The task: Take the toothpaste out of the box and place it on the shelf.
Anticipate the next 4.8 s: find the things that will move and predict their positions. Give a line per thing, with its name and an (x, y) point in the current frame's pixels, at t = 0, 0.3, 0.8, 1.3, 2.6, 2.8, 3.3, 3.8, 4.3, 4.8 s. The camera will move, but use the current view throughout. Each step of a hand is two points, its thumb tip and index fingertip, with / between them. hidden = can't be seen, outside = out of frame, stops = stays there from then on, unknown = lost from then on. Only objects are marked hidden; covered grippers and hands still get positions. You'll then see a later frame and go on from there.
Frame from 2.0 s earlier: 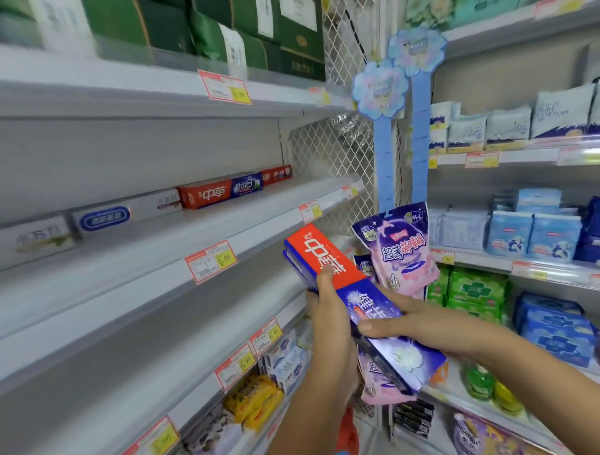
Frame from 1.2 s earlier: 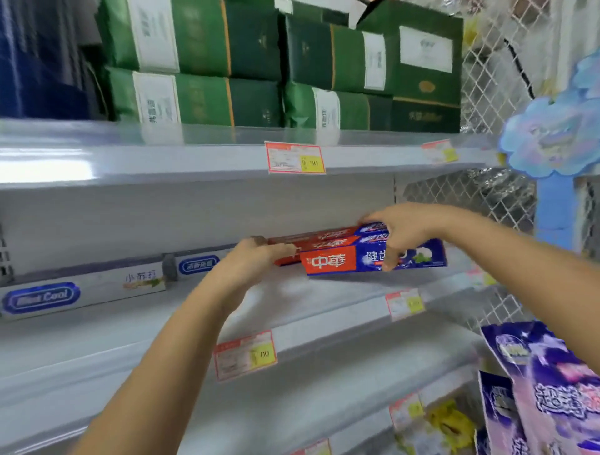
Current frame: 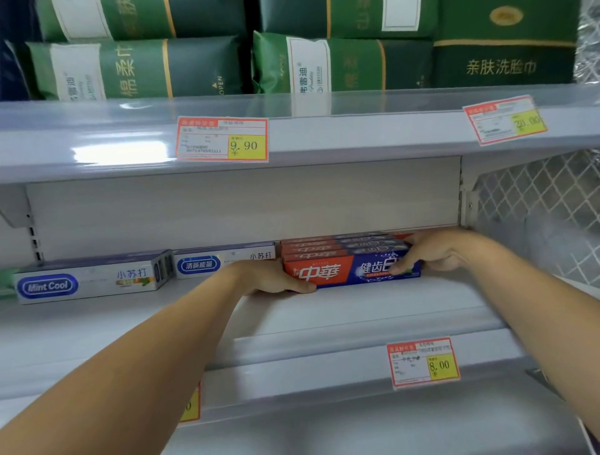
red and blue Zhonghua toothpaste box: (349, 250) (349, 251) (325, 276) hidden hidden hidden hidden hidden hidden hidden
left hand: (323, 296)/(310, 276) (316, 295)/(306, 283) (278, 362)/(269, 400) outside outside outside outside outside outside outside
right hand: (393, 283)/(380, 263) (388, 280)/(385, 264) (362, 294)/(387, 318) outside outside outside outside outside outside outside

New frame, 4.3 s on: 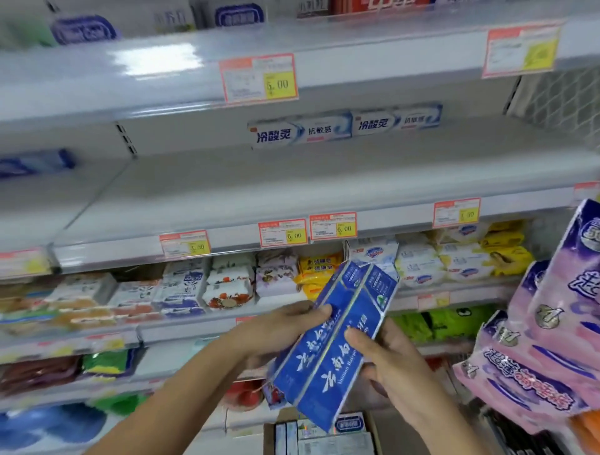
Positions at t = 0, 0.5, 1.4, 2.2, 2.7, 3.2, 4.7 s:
bunch of blue Yunnan Baiyao toothpaste boxes: (336, 342) (152, 262) outside outside outside outside outside
left hand: (335, 310)/(338, 317) (212, 289)/(216, 196) outside outside outside outside outside
right hand: (339, 338)/(342, 310) (171, 253)/(226, 195) outside outside outside outside outside

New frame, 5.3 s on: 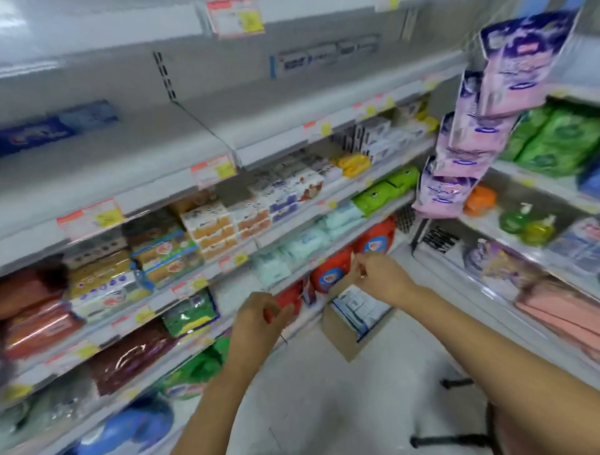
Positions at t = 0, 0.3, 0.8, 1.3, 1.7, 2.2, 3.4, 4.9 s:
white and green baking soda toothpaste box: hidden (374, 300) (374, 300) (374, 300) (374, 300) (374, 300) (367, 289) (347, 292)
left hand: (287, 308)/(274, 319) (327, 300)/(319, 309) (347, 278)/(343, 278) (357, 297)/(350, 291) (362, 309)/(353, 297) (368, 297)/(362, 292) (373, 292)/(369, 286) (354, 285)/(347, 287)
right hand: (353, 277)/(355, 274) (416, 305)/(407, 298) (404, 298)/(405, 297) (387, 284)/(393, 276) (376, 280)/(388, 280) (382, 281)/(383, 282) (390, 291)/(393, 287) (387, 287)/(393, 284)

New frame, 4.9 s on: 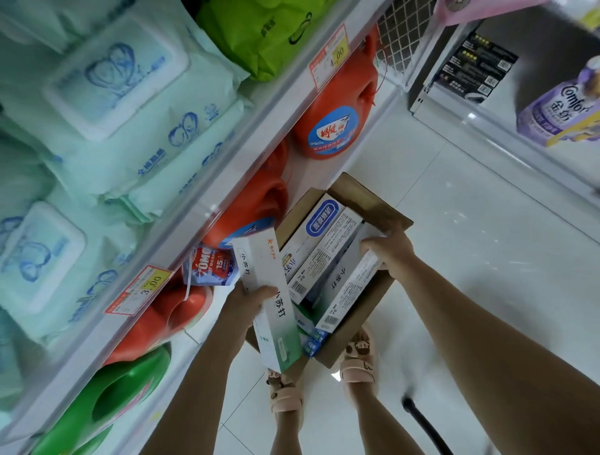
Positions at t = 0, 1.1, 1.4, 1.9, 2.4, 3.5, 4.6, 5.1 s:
white and green baking soda toothpaste box: (268, 300) outside outside hidden hidden hidden hidden hidden

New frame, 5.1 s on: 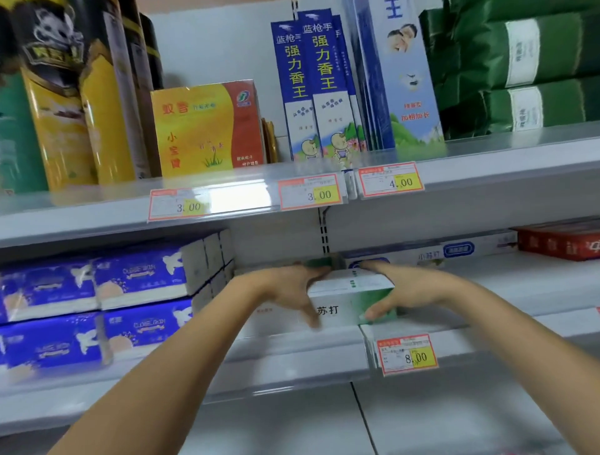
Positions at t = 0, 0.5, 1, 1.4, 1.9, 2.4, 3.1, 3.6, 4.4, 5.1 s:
white and green baking soda toothpaste box: (321, 306) (294, 293) (293, 285) (293, 285) (283, 273) stops
white and green baking soda toothpaste box: (333, 275) (289, 272) (287, 266) (290, 267) hidden hidden hidden hidden hidden hidden
left hand: (322, 325)/(330, 266) (260, 293)/(273, 275) (265, 284)/(271, 273) (276, 280)/(277, 267) (333, 280)/(328, 275) outside outside outside outside outside
right hand: (362, 317)/(356, 263) (316, 297)/(322, 260) (323, 288)/(331, 269) (323, 287)/(331, 270) (357, 260)/(372, 281) outside outside outside outside outside

